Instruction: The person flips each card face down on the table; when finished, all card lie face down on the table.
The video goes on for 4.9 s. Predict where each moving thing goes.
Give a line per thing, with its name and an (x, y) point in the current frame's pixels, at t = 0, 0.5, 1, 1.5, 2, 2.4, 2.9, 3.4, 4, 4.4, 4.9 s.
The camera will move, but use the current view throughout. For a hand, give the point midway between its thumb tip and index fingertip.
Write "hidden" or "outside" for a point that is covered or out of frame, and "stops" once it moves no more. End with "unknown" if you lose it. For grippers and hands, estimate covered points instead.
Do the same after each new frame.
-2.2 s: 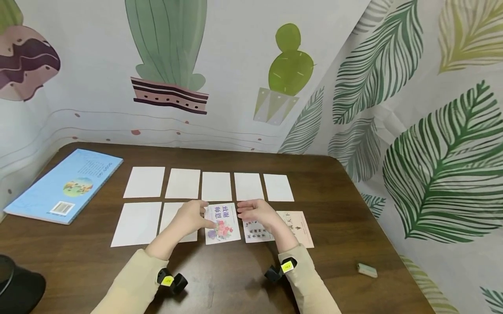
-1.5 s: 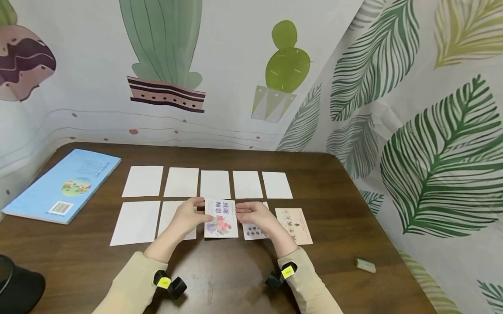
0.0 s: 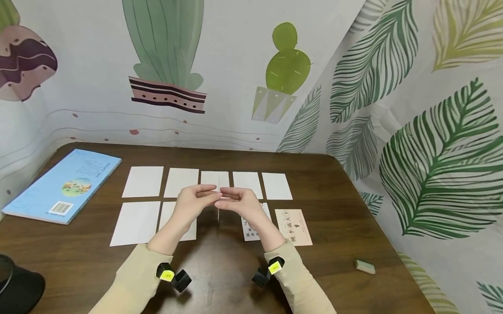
white card with purple lettering and colorful flowers: (219, 204) (218, 198) (226, 200) (221, 211) (219, 218) stops
left hand: (218, 190) (222, 191) (207, 192) (207, 207) (205, 214) (203, 215) (203, 215) (203, 212) (238, 208) (248, 213) (246, 214)
right hand: (219, 196) (219, 198) (234, 202) (232, 212) (236, 214) (236, 212) (233, 214) (235, 212) (274, 209) (274, 213) (273, 209)

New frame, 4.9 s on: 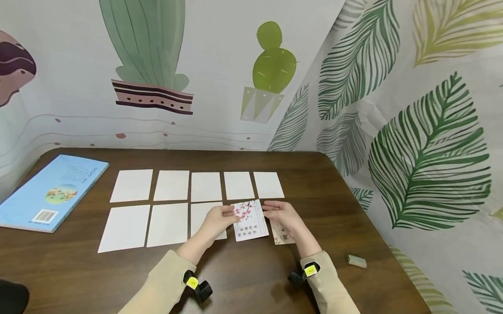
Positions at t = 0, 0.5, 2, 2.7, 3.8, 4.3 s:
white card with pink plum blossoms: (249, 220) (249, 218) (242, 201) (245, 203) (245, 216) (245, 218)
left hand: (237, 214) (237, 215) (246, 202) (241, 204) (234, 221) (230, 218)
right hand: (264, 208) (253, 213) (246, 197) (251, 200) (256, 212) (256, 212)

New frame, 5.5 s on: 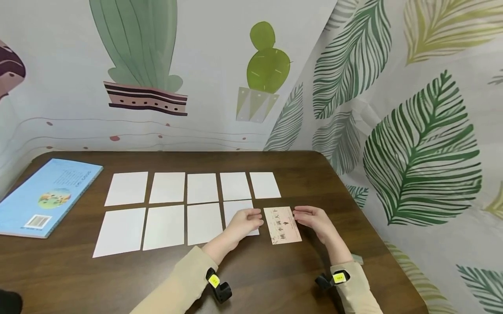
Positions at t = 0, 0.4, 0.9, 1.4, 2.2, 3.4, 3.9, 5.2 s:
peach card with dark calligraphy: (282, 225) (282, 225) (282, 224) (284, 223) (285, 221) (272, 202) (270, 199) (276, 214)
left hand: (263, 218) (271, 222) (272, 223) (271, 224) (271, 223) (275, 199) (274, 194) (266, 211)
right hand: (296, 212) (298, 215) (296, 215) (296, 214) (285, 219) (275, 200) (273, 202) (288, 210)

